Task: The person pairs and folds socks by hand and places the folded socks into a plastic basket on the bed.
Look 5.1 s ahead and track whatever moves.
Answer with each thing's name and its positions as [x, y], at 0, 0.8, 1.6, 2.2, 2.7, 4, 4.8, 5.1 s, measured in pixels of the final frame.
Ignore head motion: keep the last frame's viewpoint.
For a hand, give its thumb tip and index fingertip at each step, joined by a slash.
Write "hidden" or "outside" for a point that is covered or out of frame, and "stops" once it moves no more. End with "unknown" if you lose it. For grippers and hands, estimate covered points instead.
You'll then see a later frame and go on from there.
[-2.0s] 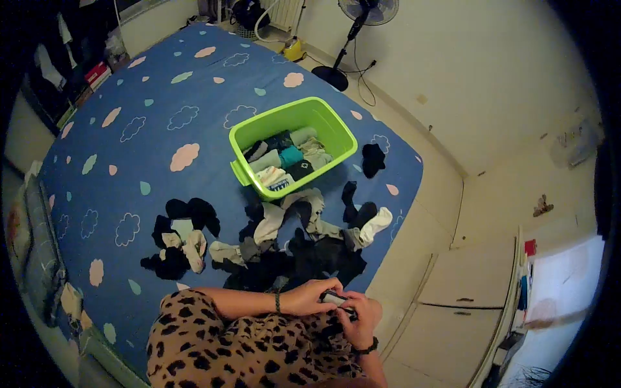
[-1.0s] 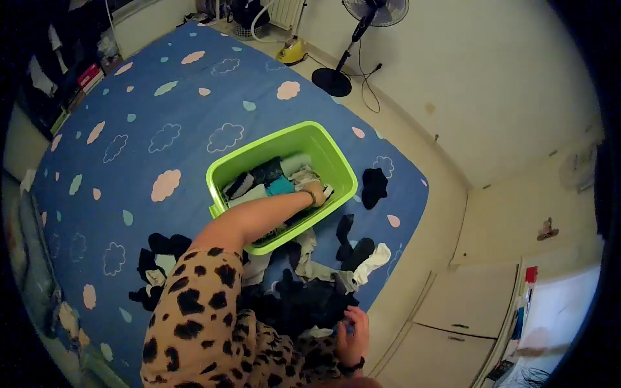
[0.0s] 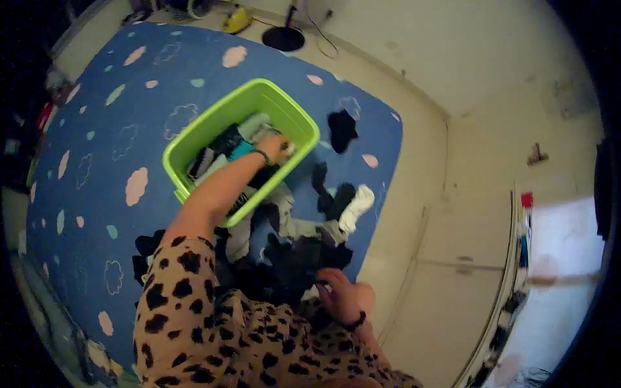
folded gray and black sock pair: [289, 149] [278, 158] [278, 158] hidden hidden hidden hidden hidden
light gray sock: [239, 240] [239, 240] [239, 275] [342, 324] [343, 328] [339, 333] [339, 319] [361, 327]
left hand: [290, 152]/[290, 145] [273, 293]/[276, 291] [222, 270]/[232, 260] [320, 308]/[325, 308] [327, 311]/[323, 315] [343, 307]/[349, 315] [341, 316]/[348, 318] [349, 319]/[346, 321]
right hand: [322, 288]/[323, 279] [324, 298]/[325, 296] [333, 302]/[334, 300] [363, 327]/[374, 306] [375, 327]/[373, 325] [352, 340]/[354, 329] [363, 344]/[365, 338] [374, 330]/[374, 324]

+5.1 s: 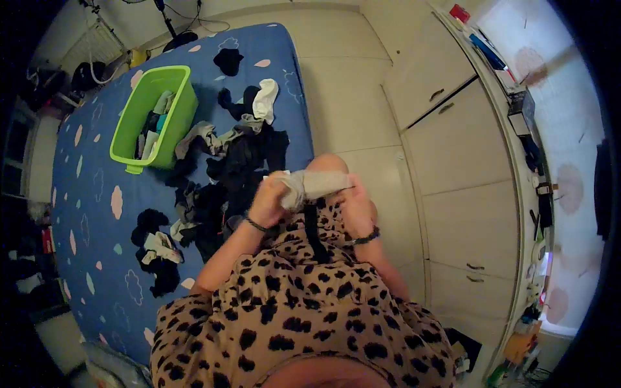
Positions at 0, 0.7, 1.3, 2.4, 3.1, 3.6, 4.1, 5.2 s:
light gray sock: [312, 184] [334, 192] [307, 194] [227, 199] stops
white sock: [274, 184] [274, 184] [274, 184] [311, 165] [339, 171] [319, 187] [318, 186] [317, 176]
white sock: [265, 100] [265, 100] [265, 100] [269, 94] [317, 214] stops
left hand: [291, 181]/[285, 184] [321, 203]/[321, 178] [274, 208]/[261, 205] [269, 112]/[264, 111] [289, 216]/[293, 182] [295, 189]/[297, 189] [288, 186]/[289, 180] [303, 164]/[305, 169]
right hand: [339, 185]/[336, 180] [355, 183]/[341, 179] [353, 177]/[355, 191] [326, 154]/[322, 154] [370, 160]/[344, 154] [340, 183]/[341, 178] [355, 172]/[348, 175] [337, 175]/[343, 171]

